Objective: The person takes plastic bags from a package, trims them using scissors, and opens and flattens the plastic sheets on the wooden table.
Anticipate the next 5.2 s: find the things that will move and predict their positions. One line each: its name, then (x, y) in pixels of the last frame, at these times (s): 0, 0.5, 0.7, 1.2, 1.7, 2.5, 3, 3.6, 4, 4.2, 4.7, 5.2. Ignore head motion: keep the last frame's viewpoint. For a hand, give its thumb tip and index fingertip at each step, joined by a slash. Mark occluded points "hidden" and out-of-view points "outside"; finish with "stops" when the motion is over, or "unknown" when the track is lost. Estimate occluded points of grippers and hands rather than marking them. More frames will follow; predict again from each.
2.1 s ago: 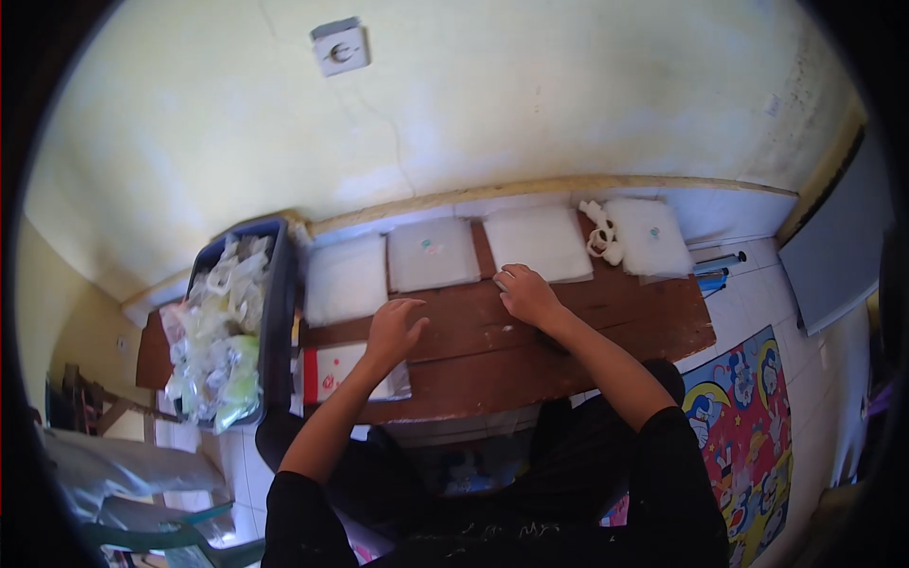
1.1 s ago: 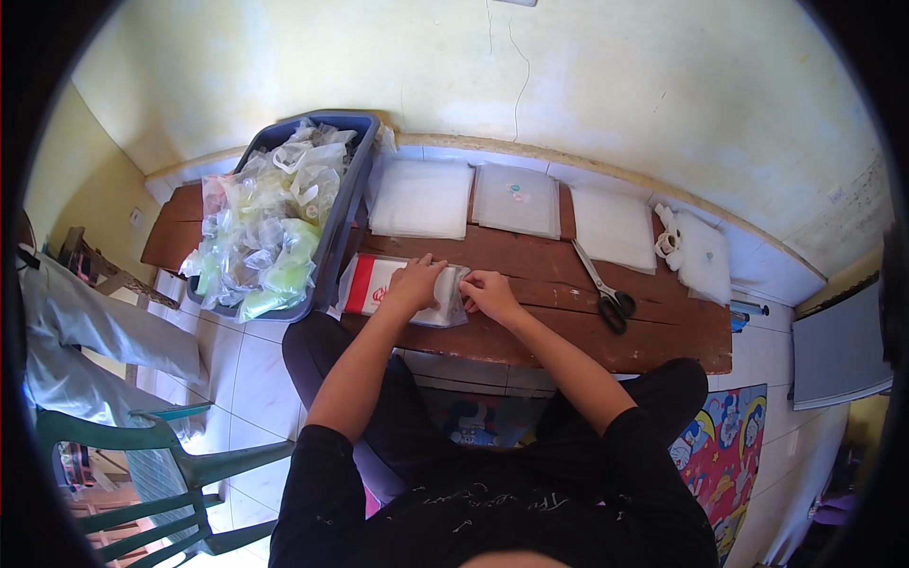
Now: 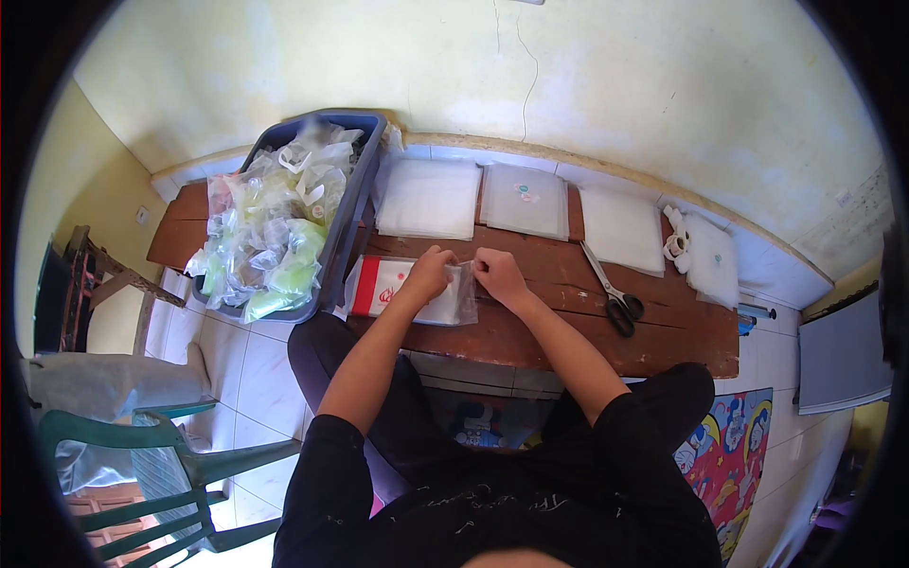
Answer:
red and white package of plastic bags: (412, 290) (413, 291) (413, 290) (412, 290) (413, 289) (415, 289) (413, 289) (415, 286) (413, 288) (409, 287) (394, 282) (396, 278)
left hand: (450, 279)/(452, 262) (455, 272)/(451, 262) (458, 270)/(451, 262) (461, 269)/(456, 263) (462, 268)/(458, 267) (457, 263)/(451, 262) (457, 261)/(452, 258) (444, 261)/(440, 249) (440, 264)/(439, 257) (440, 264)/(441, 257) (448, 258)/(449, 247) (448, 264)/(450, 256)
right hand: (475, 267)/(482, 264) (472, 276)/(467, 270) (475, 272)/(471, 268) (467, 275)/(464, 262) (468, 270)/(469, 261) (473, 261)/(472, 252) (477, 262)/(478, 254) (472, 296)/(472, 287) (465, 290)/(449, 287) (458, 294)/(444, 294) (443, 309)/(440, 305) (450, 295)/(447, 291)

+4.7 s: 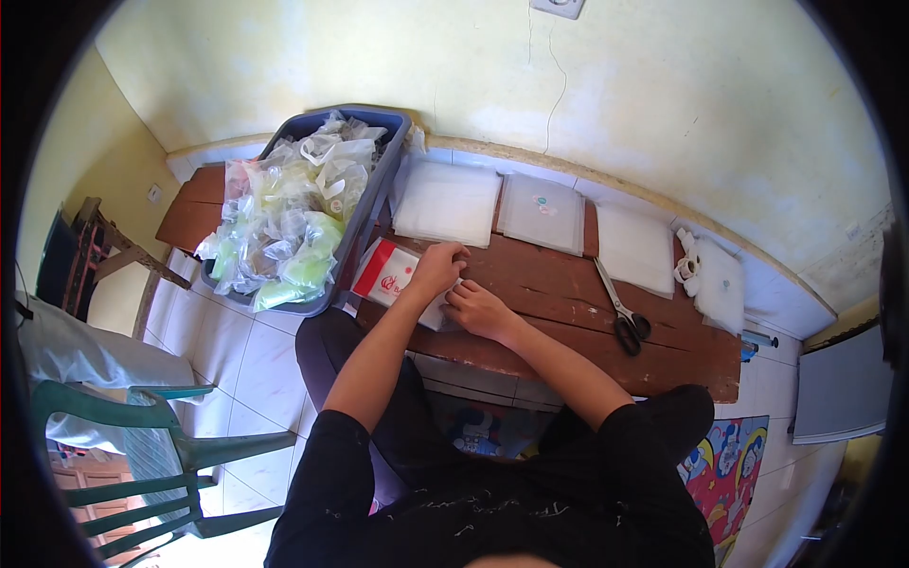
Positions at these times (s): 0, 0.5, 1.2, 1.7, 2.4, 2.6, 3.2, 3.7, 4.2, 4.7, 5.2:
red and white package of plastic bags: (409, 284) (411, 280) (420, 282) stops
left hand: (463, 264)/(465, 253) (462, 270)/(465, 262) (466, 283)/(474, 270) (465, 284)/(473, 271) (466, 285)/(474, 271) (467, 282)/(474, 267) (469, 277)/(468, 274) stops
right hand: (455, 314)/(452, 310) (463, 301)/(461, 297) (476, 299)/(479, 296) (494, 290)/(497, 289) (485, 293)/(480, 298) (483, 290)/(476, 296) (489, 289)/(486, 296) (494, 282)/(485, 291) (487, 286)/(478, 291) (504, 282)/(496, 290) (504, 292)/(496, 292)

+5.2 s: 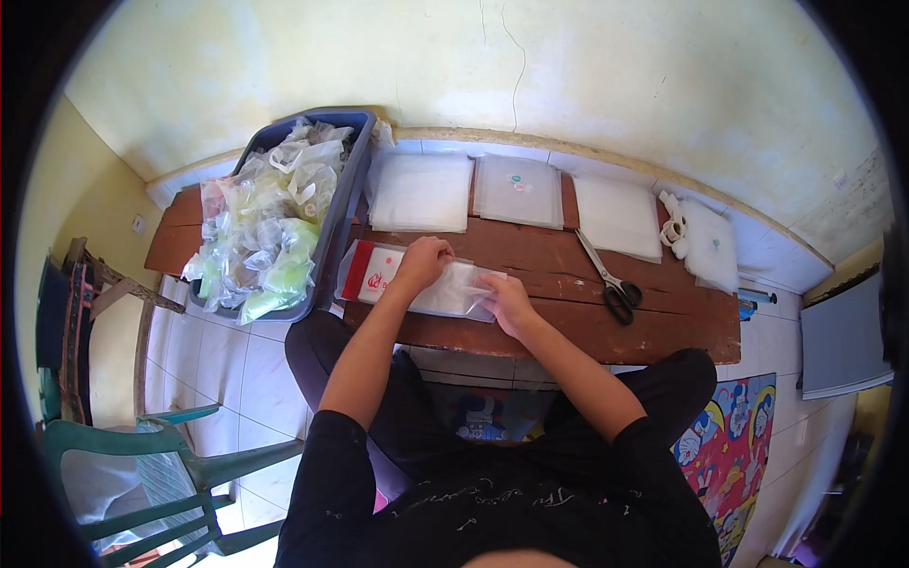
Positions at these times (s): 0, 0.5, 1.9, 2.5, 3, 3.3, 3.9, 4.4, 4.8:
clear plastic bag: (466, 291) (462, 285) (465, 288) (467, 287) (474, 282) (485, 275) (510, 246) (542, 249) (533, 273)
left hand: (447, 258)/(447, 256) (447, 257)/(446, 254) (448, 258)/(447, 254) (447, 256)/(447, 255) (447, 257)/(445, 254) (483, 294)/(491, 252) (466, 286)/(474, 259) (489, 299)/(494, 256) (500, 258)/(504, 257)
right hand: (485, 274)/(477, 275) (487, 264)/(476, 269) (477, 281)/(473, 277) (484, 279)/(475, 270) (497, 258)/(487, 258) (495, 252)/(489, 257) (525, 215)/(512, 220) (602, 201)/(577, 197) (586, 236)/(574, 239)

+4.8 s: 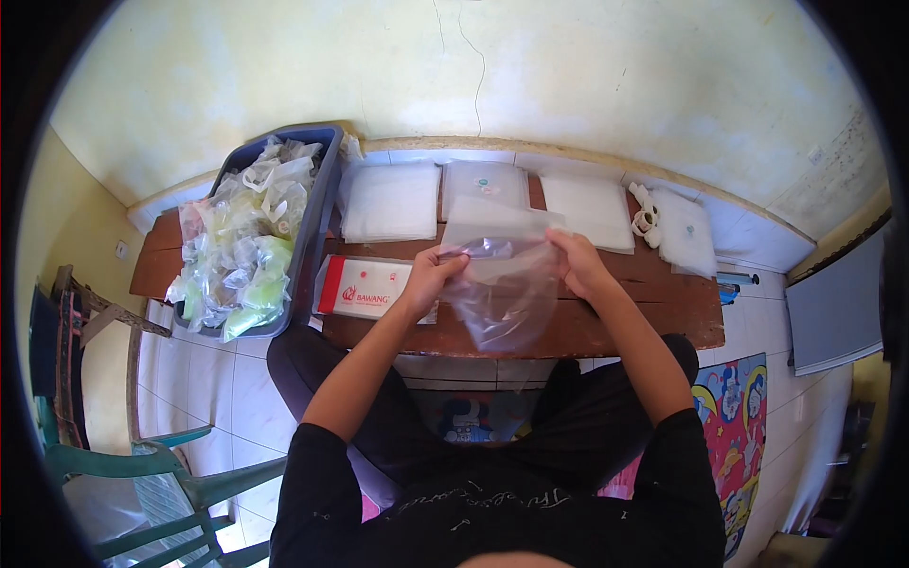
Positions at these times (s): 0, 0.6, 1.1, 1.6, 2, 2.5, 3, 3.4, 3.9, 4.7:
clear plastic bag: (501, 273) (513, 232) (507, 279) (505, 296) (492, 295) (504, 290) (500, 286) (508, 320) (502, 304) (498, 304)
left hand: (467, 261)/(472, 259) (447, 250)/(460, 242) (437, 232)/(442, 226) (470, 284)/(465, 273) (457, 283)/(454, 258) (461, 292)/(454, 266) (460, 281)/(468, 253) (481, 293)/(503, 285) (456, 269)/(456, 263) (458, 266)/(454, 260)
right hand: (551, 232)/(539, 236) (553, 242)/(545, 219) (564, 244)/(558, 244) (555, 258)/(552, 251) (535, 284)/(540, 264) (541, 280)/(549, 261) (538, 277)/(547, 252) (522, 287)/(524, 249) (535, 263)/(535, 250) (538, 265)/(534, 253)

